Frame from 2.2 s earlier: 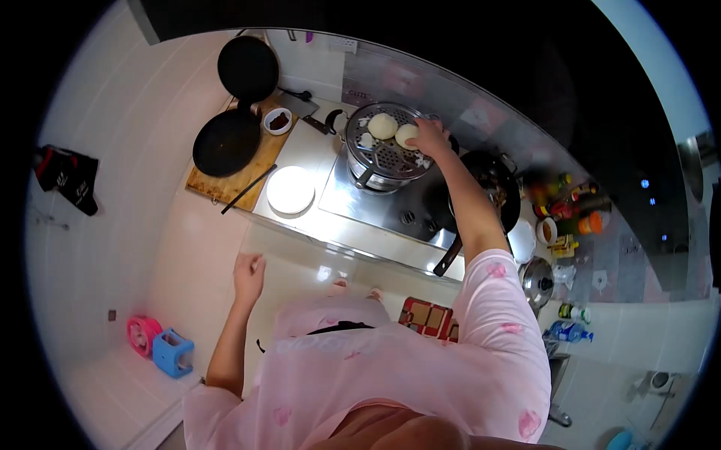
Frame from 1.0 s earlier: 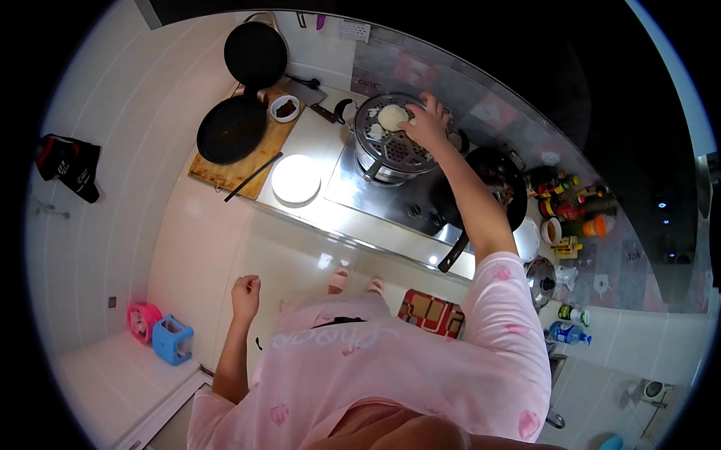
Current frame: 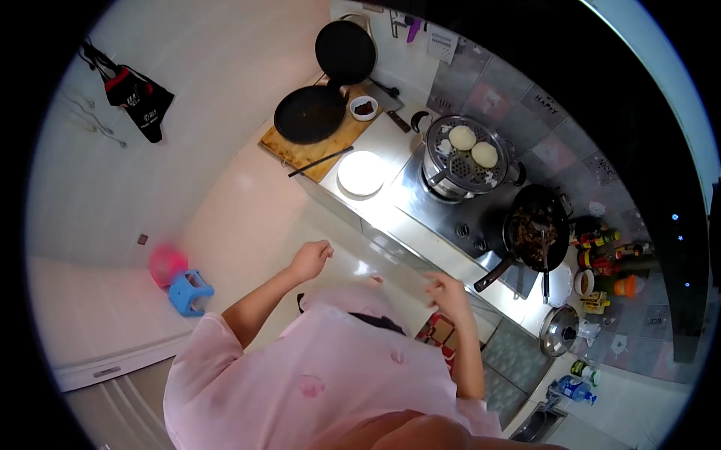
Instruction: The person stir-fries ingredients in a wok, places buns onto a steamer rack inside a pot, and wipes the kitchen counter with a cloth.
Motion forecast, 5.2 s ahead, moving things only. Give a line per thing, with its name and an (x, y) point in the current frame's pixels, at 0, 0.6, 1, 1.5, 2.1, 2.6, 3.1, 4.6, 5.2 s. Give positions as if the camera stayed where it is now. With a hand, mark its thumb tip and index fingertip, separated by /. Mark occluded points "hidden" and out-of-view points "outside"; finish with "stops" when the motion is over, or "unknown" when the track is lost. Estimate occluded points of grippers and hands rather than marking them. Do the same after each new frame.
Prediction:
white steamed bun: (484, 154) (484, 154) (484, 154) (484, 154) (484, 154) (484, 154) (484, 154) (484, 154) (489, 126)
white steamed bun: (462, 137) (462, 137) (462, 137) (462, 137) (462, 137) (462, 137) (462, 137) (462, 137) (462, 108)
perforated metal steamer rack: (466, 153) (466, 153) (466, 153) (466, 153) (466, 153) (466, 153) (466, 153) (467, 153) (469, 126)
black chopstick: hidden hidden hidden hidden hidden (363, 172) (417, 153) (417, 169) (402, 147)
black chopstick: hidden hidden hidden hidden hidden (359, 184) (461, 234) (479, 211) (481, 182)
left hand: (329, 250)/(326, 254) (318, 226)/(320, 215) (269, 101)/(271, 104) outside outside (360, 175)/(356, 184) (401, 148)/(401, 150) (430, 164)/(426, 170) (416, 142)/(420, 146)
right hand: (430, 286)/(429, 280) (410, 373)/(374, 343) (89, 103)/(96, 89) (276, 142)/(280, 136) (294, 124)/(315, 117) (348, 187)/(339, 180) (453, 245)/(452, 234) (477, 214)/(480, 201) (478, 197)/(483, 183)

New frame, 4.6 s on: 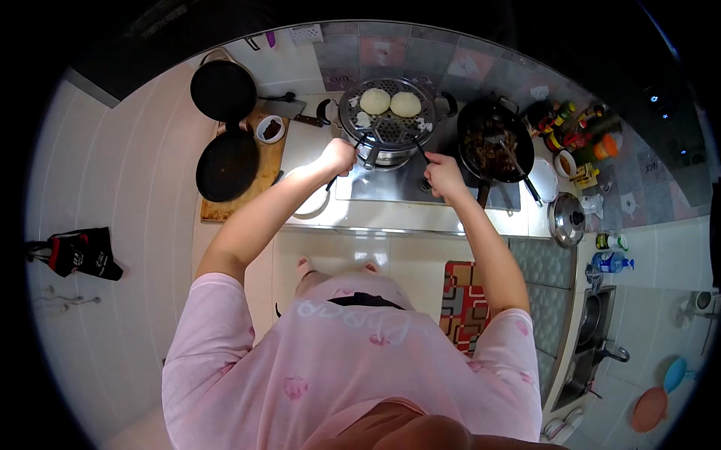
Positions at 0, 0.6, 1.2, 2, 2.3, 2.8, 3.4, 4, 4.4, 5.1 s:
white steamed bun: (406, 105) (393, 78) (247, 126) (285, 145) (309, 127) (319, 128) (317, 130) (284, 106) (324, 67) (409, 103)
white steamed bun: (375, 101) (357, 76) (218, 137) (260, 149) (285, 132) (295, 132) (293, 132) (258, 114) (290, 69) (378, 95)
perforated metal steamer rack: (388, 114) (374, 89) (236, 142) (273, 154) (296, 137) (307, 138) (305, 139) (274, 119) (308, 81) (390, 112)
black chopstick: (348, 161) (321, 151) (202, 230) (243, 216) (270, 189) (284, 184) (280, 183) (242, 172) (259, 123) (339, 142)
black chopstick: (430, 164) (416, 139) (278, 195) (287, 205) (316, 177) (325, 170) (322, 170) (299, 159) (321, 132) (414, 156)
left hand: (358, 149)/(358, 157) (331, 139)/(337, 140) (205, 215)/(212, 211) (245, 203)/(249, 208) (270, 181)/(275, 184) (283, 180)/(286, 181) (279, 179)/(282, 181) (244, 167)/(247, 171) (261, 131)/(256, 137) (342, 145)/(338, 150)
right hand: (429, 169)/(426, 153) (421, 157)/(418, 138) (280, 207)/(275, 187) (286, 214)/(290, 199) (313, 184)/(318, 170) (325, 179)/(330, 166) (322, 179)/(326, 167) (298, 168)/(301, 154) (318, 149)/(325, 126) (409, 160)/(411, 150)

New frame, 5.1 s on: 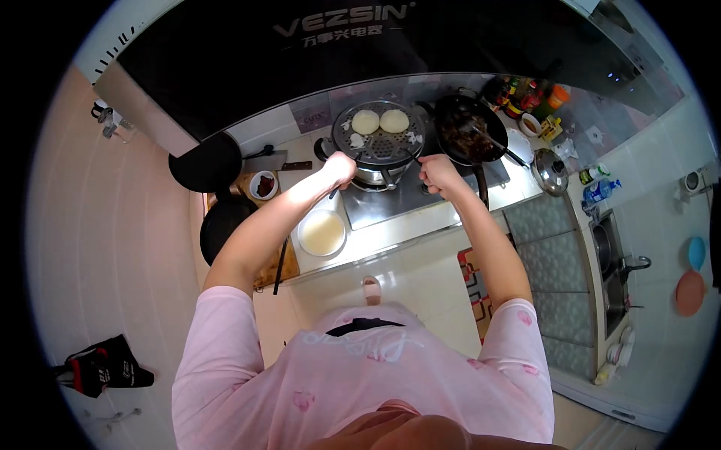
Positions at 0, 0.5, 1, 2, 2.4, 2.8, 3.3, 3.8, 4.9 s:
black chopstick: (344, 175) (344, 180) (352, 157) (114, 146) hidden hidden hidden hidden hidden
black chopstick: (425, 164) (424, 161) (428, 152) (118, 146) hidden hidden hidden hidden hidden
steel pot lid with black knob: (551, 171) (551, 171) (551, 171) (551, 171) (551, 171) (551, 171) (551, 171) (564, 176) (381, 128)
left hand: (348, 177)/(345, 183) (346, 179)/(346, 184) (357, 162)/(357, 170) (115, 139)/(124, 133) (124, 63)/(118, 68) (146, 93)/(128, 101) (562, 196)/(559, 179) (573, 177)/(573, 170) (396, 105)/(384, 107)
right hand: (424, 169)/(419, 160) (427, 167)/(420, 160) (436, 155)/(436, 158) (211, 204)/(205, 175) (373, 291)/(384, 276) (437, 288)/(445, 282) (536, 288)/(532, 287) (513, 347)/(510, 349) (546, 270)/(542, 269)

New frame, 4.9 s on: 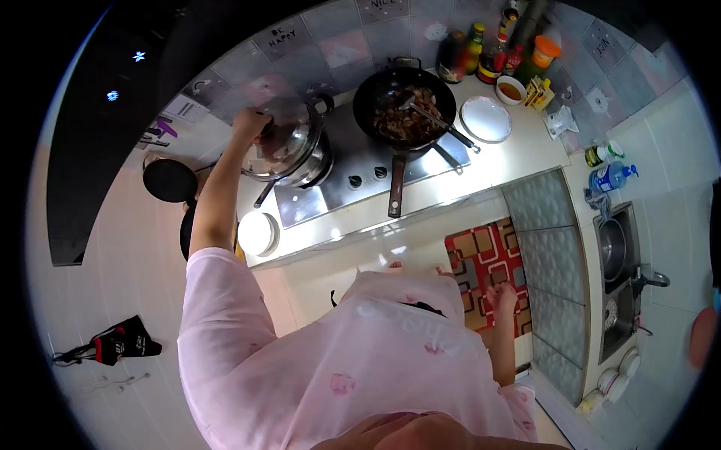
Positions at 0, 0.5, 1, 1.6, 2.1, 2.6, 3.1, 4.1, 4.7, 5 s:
blue-grey cloth: (597, 201) (597, 201) (595, 201) (593, 224) (593, 200) stops
metal spatula with black handle: (444, 125) (444, 125) (444, 125) (444, 125) (444, 125) (441, 124) (467, 121) (454, 109) (456, 104) (455, 82)
left hand: (270, 116)/(265, 119) (305, 103)/(288, 74) (555, 217)/(561, 192) (613, 214)/(608, 211) (538, 220)/(532, 208) (400, 320)/(398, 320) (418, 373)/(416, 370) (404, 165)/(413, 182) (407, 173)/(418, 197) (406, 174)/(419, 198)
right hand: (503, 284)/(502, 281) (522, 268)/(527, 266) (599, 198)/(611, 199) (612, 219)/(620, 211) (568, 182)/(579, 169) (452, 146)/(441, 124) (494, 123)/(482, 114) (486, 108)/(473, 102) (485, 110)/(477, 102) (474, 73)/(478, 78)

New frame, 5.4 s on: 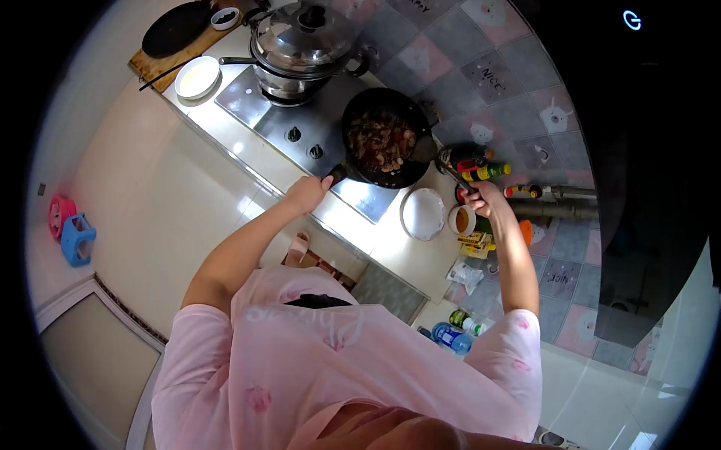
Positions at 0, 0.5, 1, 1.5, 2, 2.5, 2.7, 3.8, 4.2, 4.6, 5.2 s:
metal spatula with black handle: (447, 169) (398, 178) (401, 176) (404, 133) (410, 121) (409, 203) (406, 176) (431, 157) (400, 163) (399, 199) (401, 184)
right hand: (470, 181)/(467, 188) (405, 192)/(411, 180) (401, 188)/(408, 175) (414, 145)/(405, 132) (418, 116)/(420, 120) (432, 231)/(432, 216) (415, 198)/(416, 186) (450, 169)/(449, 175) (404, 181)/(406, 165) (416, 223)/(419, 208) (409, 205)/(412, 188)

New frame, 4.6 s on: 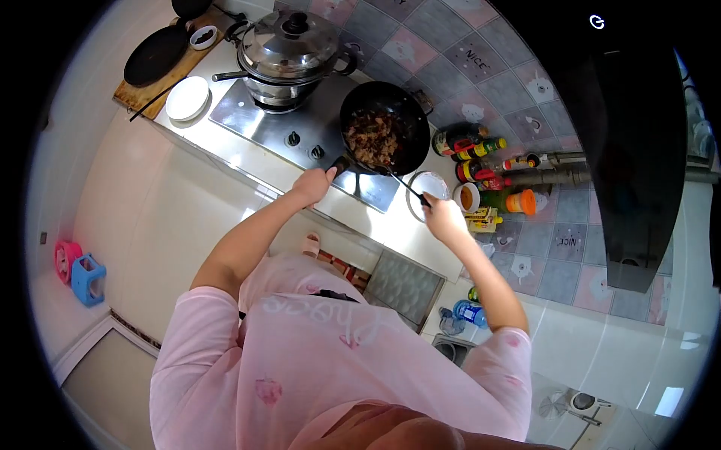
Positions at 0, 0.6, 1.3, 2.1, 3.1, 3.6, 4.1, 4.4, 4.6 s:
metal spatula with black handle: (407, 186) (405, 171) (426, 170) (424, 190) (441, 202) (401, 167) (397, 119) (383, 108) hidden
left hand: (335, 168)/(320, 193) (335, 167)/(320, 192) (334, 168)/(320, 192) (374, 156)/(390, 134) (383, 148)/(384, 121) (341, 176)/(325, 179) stops
right hand: (426, 205)/(426, 192) (416, 190)/(416, 174) (446, 194)/(443, 178) (422, 218)/(427, 206) (437, 226)/(441, 217) (395, 182)/(400, 170) (409, 131)/(408, 131) (392, 117)/(390, 114) (396, 98)/(397, 97)

